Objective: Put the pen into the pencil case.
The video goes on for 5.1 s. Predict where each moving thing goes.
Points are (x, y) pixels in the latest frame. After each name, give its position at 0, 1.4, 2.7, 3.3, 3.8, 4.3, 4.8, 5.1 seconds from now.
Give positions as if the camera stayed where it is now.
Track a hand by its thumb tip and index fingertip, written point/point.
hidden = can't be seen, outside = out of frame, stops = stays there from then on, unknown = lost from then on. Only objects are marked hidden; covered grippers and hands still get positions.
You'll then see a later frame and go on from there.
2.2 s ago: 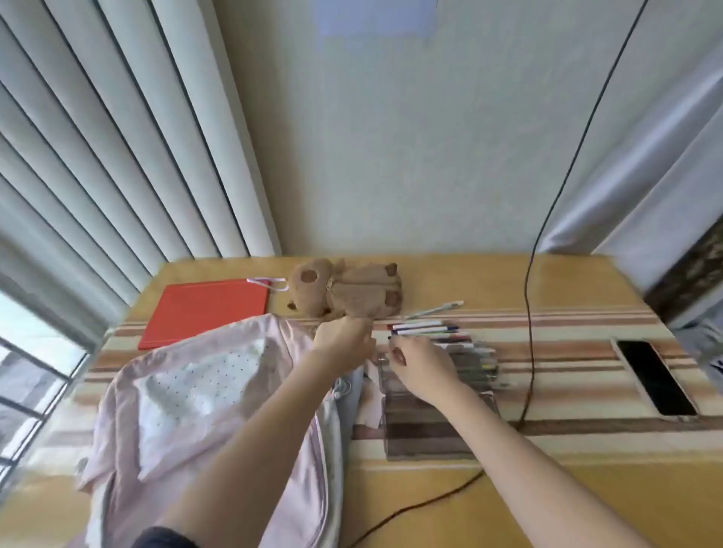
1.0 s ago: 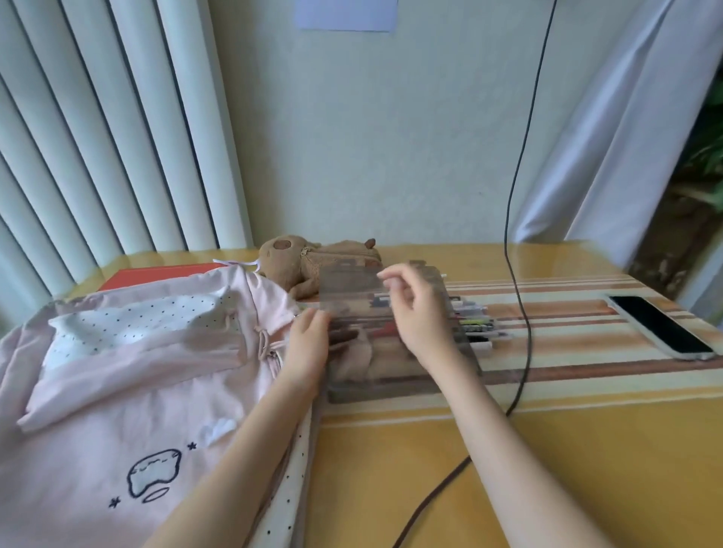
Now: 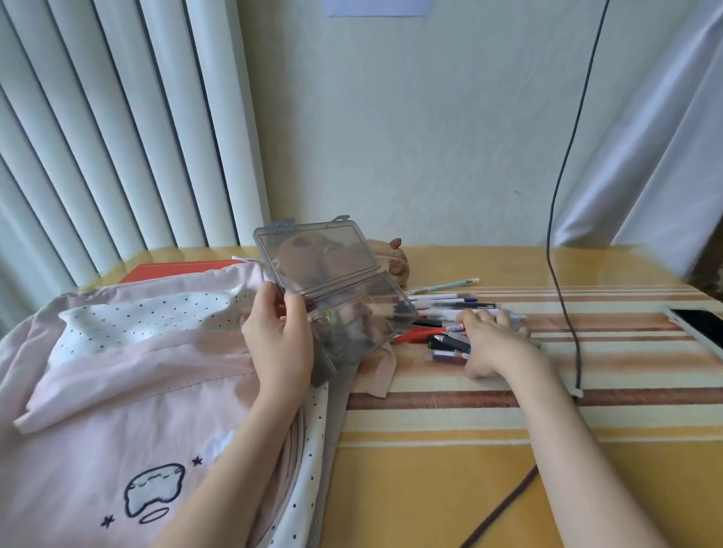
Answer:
translucent gray pencil case: (337, 296) (327, 292) (324, 307) (328, 307) (326, 306) stops
bunch of black and pink pens: (452, 343) (447, 319) (332, 313) (341, 328) (336, 327) stops
white marker with yellow band: (450, 356) (460, 433) (460, 433) (460, 433) (450, 449) (453, 350) (435, 330) (432, 321)
slim black pen: hidden hidden (472, 429) (472, 429) (464, 435) (444, 381) (429, 340) (428, 311)
bunch of orange and purple pens: (424, 333) (424, 333) (424, 333) (424, 333) (424, 333) (424, 333) (433, 356) (425, 346)
left hand: (285, 294)/(286, 319) (282, 297)/(286, 316) (271, 299)/(272, 318) (275, 294)/(278, 311) (266, 294)/(273, 310) (267, 296)/(270, 316) stops
right hand: (479, 363)/(460, 317) (437, 347)/(441, 310) (324, 332)/(320, 299) (374, 292)/(353, 307) (469, 448)/(455, 429) (481, 352)/(450, 323) (430, 365)/(436, 325) (429, 361)/(423, 347)

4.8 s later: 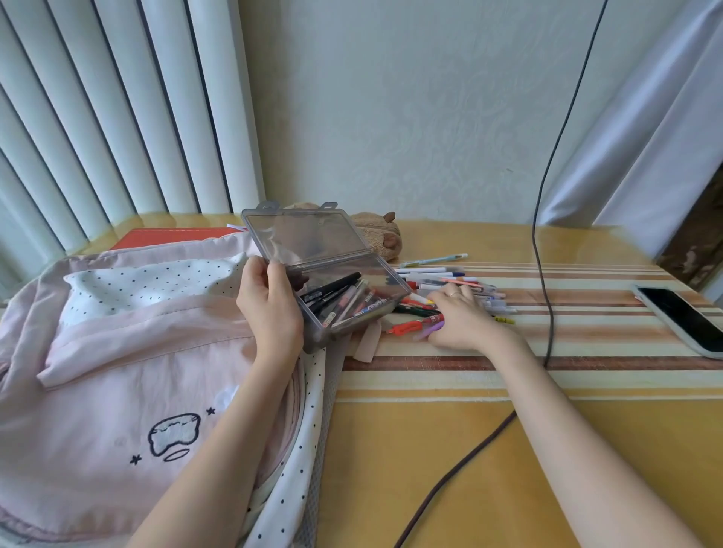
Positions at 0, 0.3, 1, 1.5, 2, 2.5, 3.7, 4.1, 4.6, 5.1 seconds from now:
translucent gray pencil case: (327, 275) (324, 274) (318, 267) (334, 281) (329, 284) (325, 284) (293, 269) stops
white marker with yellow band: (427, 302) (425, 294) (420, 265) (343, 272) hidden hidden hidden hidden hidden hidden
slim black pen: (420, 311) (421, 284) (425, 184) (331, 197) hidden hidden hidden hidden hidden hidden
bunch of orange and purple pens: (427, 324) (420, 315) (433, 220) (344, 223) (334, 296) (312, 303) (305, 286) (305, 286) (309, 289) (313, 287)
left hand: (271, 266)/(273, 285) (268, 264)/(272, 285) (266, 258)/(273, 276) (273, 261)/(274, 280) (272, 263)/(270, 281) (268, 265)/(275, 282) (227, 263)/(241, 268) (227, 265)/(242, 268) (230, 267)/(245, 270) (235, 265)/(246, 272)
right hand: (419, 333)/(426, 297) (418, 330)/(413, 317) (406, 198)/(429, 225) (317, 217)/(352, 240) (327, 206)/(331, 222) (327, 302)/(319, 263) (374, 315)/(397, 292) (398, 300)/(401, 299) (389, 341)/(400, 334) (444, 312)/(439, 276)

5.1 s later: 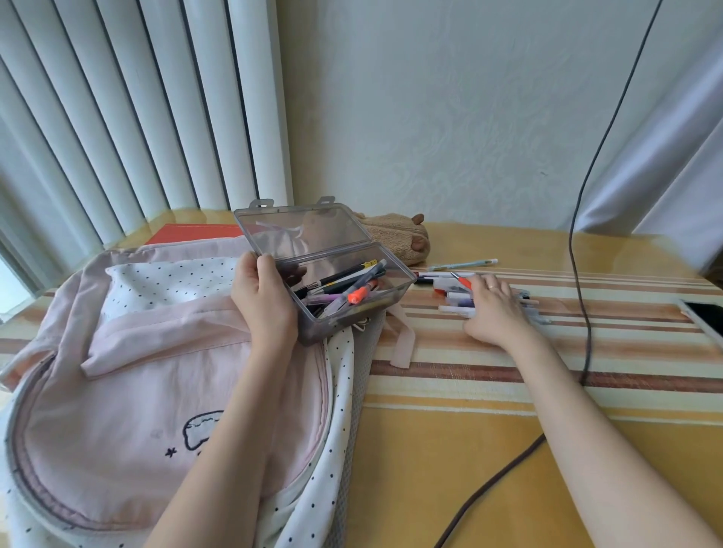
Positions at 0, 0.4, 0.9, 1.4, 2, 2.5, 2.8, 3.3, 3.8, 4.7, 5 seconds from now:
translucent gray pencil case: (325, 270) (326, 270) (331, 271) (339, 282) (337, 286) (348, 284) (348, 283) (351, 285) (351, 284) (354, 286) (356, 297)
bunch of orange and purple pens: (350, 290) (352, 292) (354, 293) (363, 308) hidden hidden hidden hidden hidden hidden hidden
bunch of red, white and navy pens: (480, 301) (468, 304) (453, 301) (369, 226) (328, 296) (354, 293) (357, 293) (361, 292) (359, 290) (359, 297) hidden
bunch of green, white and red pens: (473, 287) (473, 287) (473, 287) (473, 287) (473, 287) (473, 287) (473, 287) (469, 287) (461, 291) (444, 197) (337, 266)
left hand: (268, 264)/(279, 271) (271, 265)/(283, 273) (274, 265)/(287, 273) (293, 255)/(294, 275) (278, 268)/(292, 268) (280, 266)/(290, 272) (282, 265)/(293, 272) (285, 265)/(295, 271) (285, 267)/(292, 274) (291, 265)/(297, 272) (294, 268)/(303, 272)
right hand: (473, 319)/(468, 282) (454, 318)/(457, 291) (422, 298)/(438, 297) (332, 213)/(359, 233) (342, 307)/(354, 302) (496, 335)/(478, 316) (484, 329)/(470, 325) (467, 291)/(450, 279) (445, 299)/(451, 281) (421, 162)/(430, 177) (320, 292)/(336, 268)

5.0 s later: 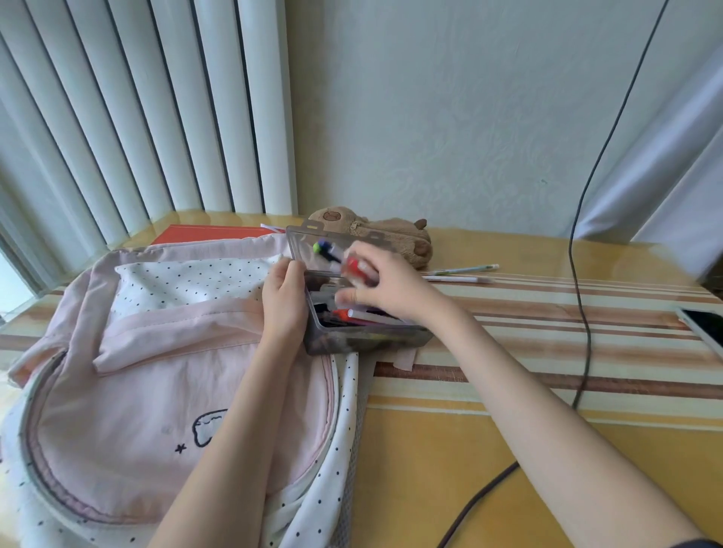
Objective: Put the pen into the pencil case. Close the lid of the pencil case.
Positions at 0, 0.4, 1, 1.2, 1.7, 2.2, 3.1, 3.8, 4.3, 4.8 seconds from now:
translucent gray pencil case: (361, 299) (366, 303) (387, 293) (382, 293) (386, 290) (412, 303) (441, 322) (444, 314) (456, 328) (458, 329)
bunch of green, white and red pens: (352, 268) (367, 299) (412, 294) (411, 288) (413, 285) (430, 302) (459, 315) (465, 311) hidden hidden
light blue pen: (465, 270) (465, 270) (465, 270) (465, 270) (491, 282) (467, 201) hidden (482, 320) hidden hidden
left hand: (302, 270)/(310, 274) (309, 272)/(310, 281) (326, 274)/(332, 272) (320, 278)/(326, 274) (325, 276)/(331, 275) (349, 274)/(351, 277) (419, 279)/(378, 259) (394, 260)/(390, 263) (425, 289)/(434, 304) (429, 371)/(434, 297)
right hand: (327, 294)/(343, 270) (378, 274)/(361, 283) (485, 272)/(473, 250) (463, 279)/(451, 250) (445, 289)/(444, 284) (434, 244)/(438, 243) (472, 292)/(466, 266) (472, 260)/(487, 245) (512, 295)/(495, 300) (510, 307)/(511, 289)

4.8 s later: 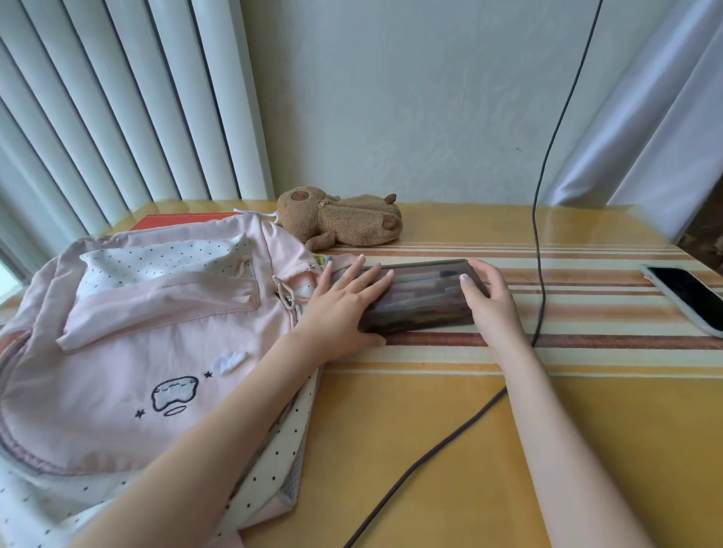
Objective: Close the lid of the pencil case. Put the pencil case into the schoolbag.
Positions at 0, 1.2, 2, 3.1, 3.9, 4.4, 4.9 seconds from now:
translucent gray pencil case: (416, 296) (416, 296) (412, 295) (416, 307) (426, 347) (419, 327) (419, 327)
pink polka-dot backpack: (158, 362) (158, 362) (158, 362) (158, 362) (190, 344) (200, 354) (199, 359)
left hand: (387, 337)/(391, 267) (402, 316)/(403, 277) (395, 290)/(398, 258) (403, 286)/(365, 261) (309, 317)/(309, 303) (265, 298)/(292, 270) (256, 268)/(265, 257)
right hand: (465, 272)/(468, 255) (443, 288)/(441, 264) (418, 278)/(411, 273) (430, 265)/(432, 269) (337, 308)/(325, 288) (305, 296)/(300, 293) (303, 295)/(315, 310)

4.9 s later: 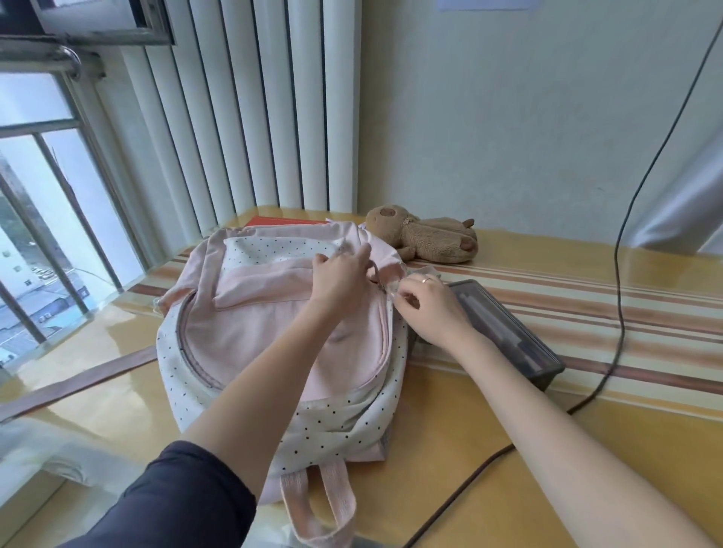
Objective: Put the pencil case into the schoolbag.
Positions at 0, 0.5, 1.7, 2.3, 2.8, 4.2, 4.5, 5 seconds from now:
translucent gray pencil case: (502, 334) (502, 334) (502, 334) (502, 334) (502, 334) (502, 334) (502, 334) (488, 345)
pink polka-dot backpack: (285, 341) (292, 343) (293, 345) (308, 343) (317, 341) (319, 352) stops
left hand: (357, 266)/(364, 258) (358, 304)/(350, 318) (284, 290)/(264, 325) (186, 297)/(176, 344) (212, 286)/(179, 305) (296, 262)/(299, 230) (312, 285)/(300, 267) (313, 225)/(292, 234)
right hand: (397, 293)/(406, 307) (398, 275)/(395, 280) (340, 331)/(337, 339) (330, 277)/(311, 274) (241, 367)/(269, 383) (339, 266)/(340, 225) (358, 258)/(374, 226) (444, 331)/(475, 296)

